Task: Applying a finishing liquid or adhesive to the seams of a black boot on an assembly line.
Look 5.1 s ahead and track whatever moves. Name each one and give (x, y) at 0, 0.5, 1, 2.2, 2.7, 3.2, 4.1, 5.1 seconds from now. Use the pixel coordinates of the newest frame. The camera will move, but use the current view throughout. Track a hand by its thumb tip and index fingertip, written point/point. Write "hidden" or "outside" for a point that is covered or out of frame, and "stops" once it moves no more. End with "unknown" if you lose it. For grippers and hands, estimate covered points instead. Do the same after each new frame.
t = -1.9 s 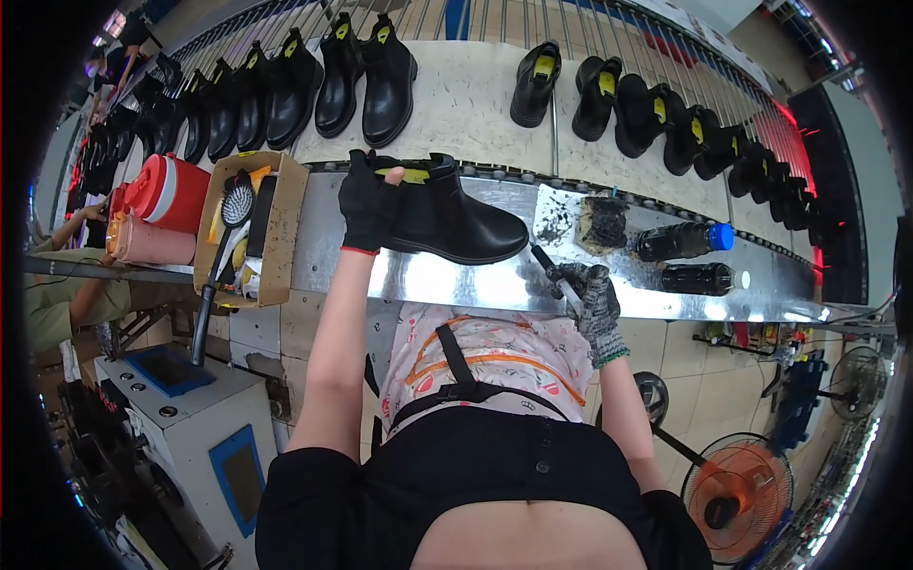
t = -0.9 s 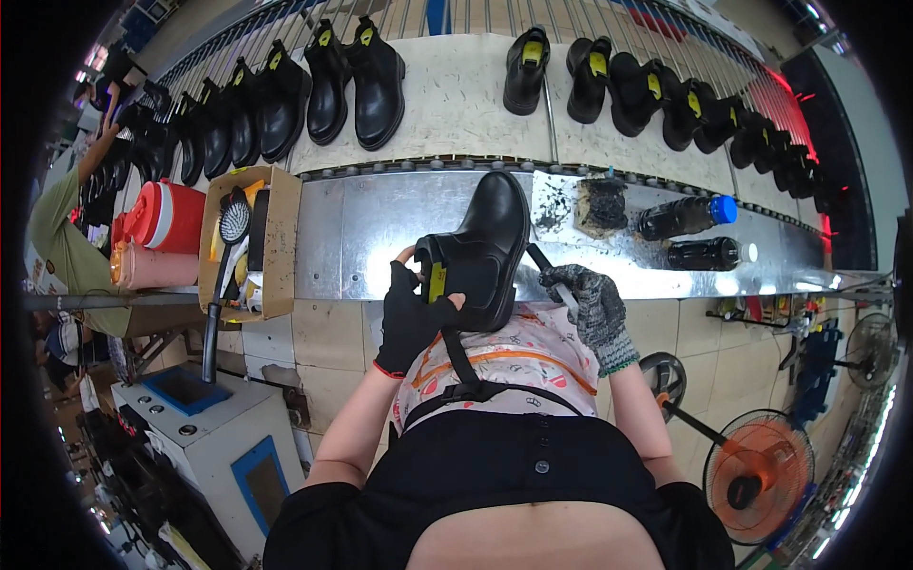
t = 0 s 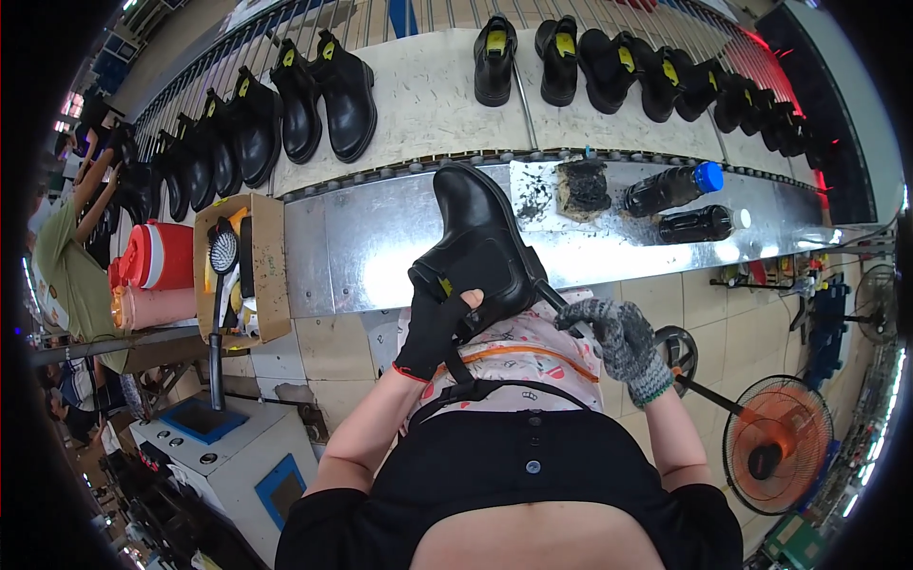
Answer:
black ankle boot: (479, 249) (479, 237) (452, 170) (455, 73) stops
black ankle boot: (347, 100) (347, 100) (347, 100) (347, 100) (347, 100) (347, 100) (369, 129) (395, 239)
black applicator pen: (558, 304) (570, 306) (587, 242) (587, 245) (598, 237) (595, 245) (592, 242) (580, 253)
left hand: (476, 293)/(464, 259) (458, 259)/(464, 246) (410, 178)/(432, 173) (465, 236)/(451, 204) (470, 233)/(456, 202) (466, 229)/(444, 198) (383, 127)/(361, 134) (374, 129)/(410, 163)
right hand: (583, 325)/(567, 323) (590, 354)/(579, 336) (576, 258)/(587, 236) (571, 254)/(577, 240) (580, 253)/(584, 233) (578, 255)/(582, 247) (573, 253)/(576, 244) (576, 259)/(582, 245)

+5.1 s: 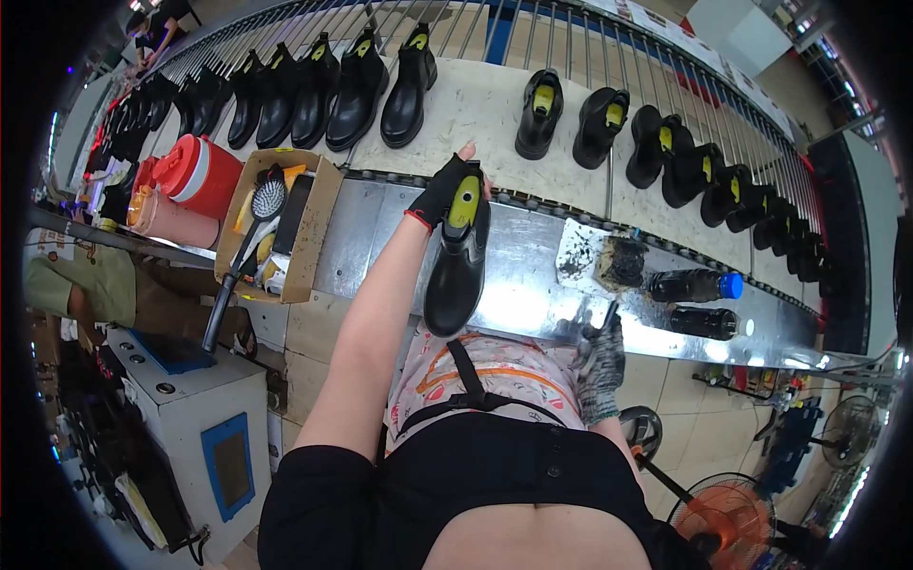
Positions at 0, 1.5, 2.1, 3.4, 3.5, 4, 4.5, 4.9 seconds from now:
black ankle boot: (458, 254) (511, 263) (512, 263) (452, 215) (452, 214) (468, 216) (483, 251) (504, 269)
black applicator pen: (608, 319) (585, 276) (583, 273) (528, 284) (528, 286) (550, 293) (565, 283) (561, 282)
left hand: (470, 143)/(489, 188) (467, 242)/(487, 279) (459, 238)/(483, 275) (367, 119)/(404, 152) (371, 116)/(408, 150) (426, 149)/(415, 138) (459, 238)/(411, 212) (477, 293)/(441, 262)
right hand: (604, 324)/(610, 312) (600, 338)/(589, 298) (592, 336)/(586, 300) (541, 293)/(526, 293) (543, 294)/(528, 294) (580, 289)/(550, 294) (578, 284)/(559, 284) (575, 287)/(553, 286)

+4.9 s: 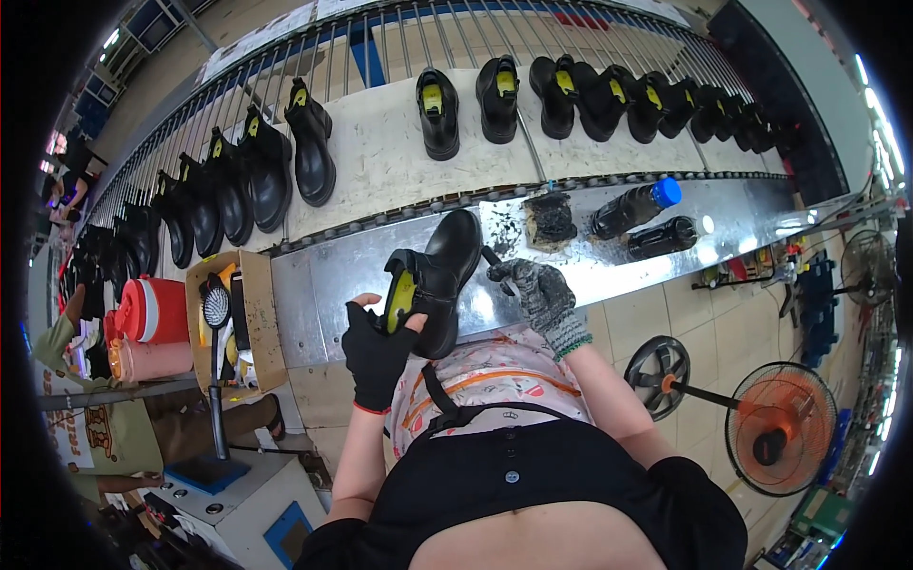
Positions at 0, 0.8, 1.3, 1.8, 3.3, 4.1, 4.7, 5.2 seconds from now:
black ankle boot: (437, 282) (436, 290) (444, 285) (435, 269) (418, 111) stops
black applicator pen: (501, 269) (503, 316) (530, 331) (542, 323) (575, 267) (484, 248) stops
left hand: (422, 316)/(377, 302) (431, 355)/(425, 338) (446, 338)/(443, 318) (415, 319)/(431, 306) (454, 277)/(441, 245) (456, 274)/(442, 244) stops
right hand: (514, 268)/(497, 275) (510, 328)/(503, 310) (556, 356)/(536, 354) (579, 342)/(558, 324) (566, 276)/(561, 274) (480, 273)/(481, 264) stops

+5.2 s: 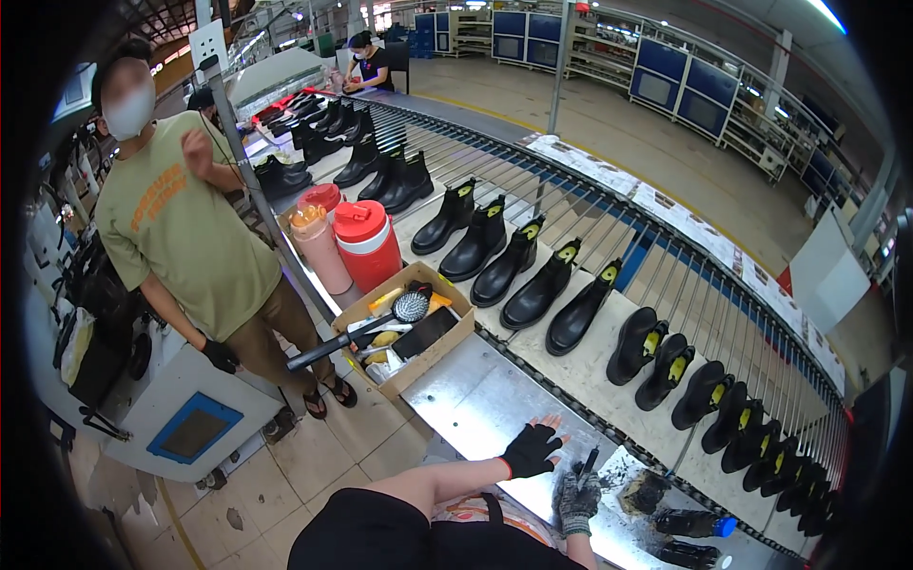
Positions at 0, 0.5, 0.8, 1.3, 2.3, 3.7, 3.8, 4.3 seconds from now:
black ankle boot: (582, 311) (582, 311) (582, 311) (582, 311) (582, 311) (591, 302) (593, 302) (547, 368)
black applicator pen: (588, 467) (585, 466) (585, 465) (584, 466) (583, 464) (569, 484) (569, 483) (577, 474)
left hand: (557, 459)/(568, 434) (554, 459)/(567, 434) (554, 458)/(565, 434) (553, 459)/(566, 434) (552, 457)/(564, 432) (584, 339)/(572, 303) (584, 341)/(572, 307) (535, 396)/(526, 365)
right hand: (567, 475)/(577, 467) (565, 475)/(575, 467) (565, 476)/(576, 465) (564, 473)/(587, 454) (562, 472)/(587, 451) (548, 486)/(558, 478) (546, 485)/(556, 476) (554, 478)/(560, 474)

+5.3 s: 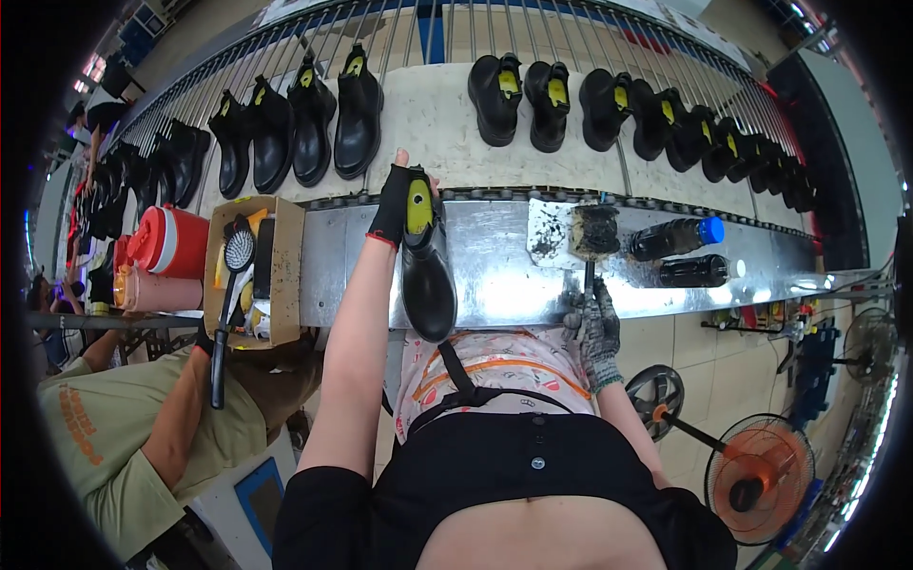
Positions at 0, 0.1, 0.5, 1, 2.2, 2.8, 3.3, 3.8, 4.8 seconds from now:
black ankle boot: (425, 256) (424, 258) (429, 246) (447, 250) (432, 246) (410, 231) (403, 231) (419, 224) (432, 238)
black applicator pen: (588, 282) (585, 283) (587, 282) (560, 242) (511, 234) (471, 244) (476, 265) (507, 279) (541, 273)
left hand: (405, 153)/(437, 183) (389, 152)/(423, 187) (343, 188)/(390, 242) (403, 181)/(433, 250) (369, 172)/(407, 237) (327, 168)/(361, 217) (321, 168)/(351, 206) (332, 148)/(369, 172) (386, 202)/(352, 191)
right hand: (589, 296)/(591, 281) (586, 295)/(587, 280) (588, 299)/(590, 289) (580, 298)/(575, 266) (523, 304)/(510, 262) (484, 289)/(466, 265) (498, 291)/(484, 284) (528, 288)/(512, 289) (576, 259)/(545, 273)

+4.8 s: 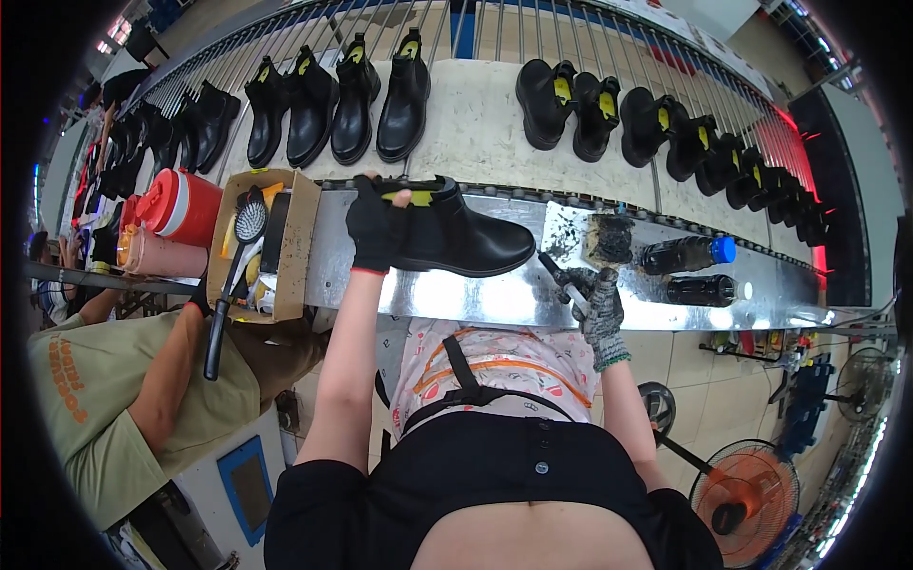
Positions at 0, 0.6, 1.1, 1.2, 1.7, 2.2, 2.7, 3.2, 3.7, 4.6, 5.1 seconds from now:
black ankle boot: (454, 231) (473, 268) (491, 274) (493, 275) (504, 273) (510, 261) (499, 221) (501, 105) (505, 109) (501, 100) (503, 107)
black applicator pen: (559, 278) (556, 274) (549, 297) (552, 299) (570, 327) (583, 336) (619, 288) (598, 290) stops
left hand: (411, 189)/(375, 174) (450, 280)/(399, 245) (475, 318)/(463, 281) (478, 321)/(468, 287) (496, 310)/(488, 280) (493, 283)/(502, 274) (471, 230)/(483, 227) (474, 101)/(444, 82) (486, 222)/(470, 179) (515, 149)/(505, 110) (520, 288)/(525, 256)
right hand: (596, 267)/(562, 278) (565, 282)/(554, 279) (564, 314)/(548, 308) (570, 316)/(550, 312) (594, 339)/(575, 341) (599, 374)/(585, 364) (603, 310)/(628, 283) (571, 293)/(576, 278) (582, 300)/(586, 291) stops

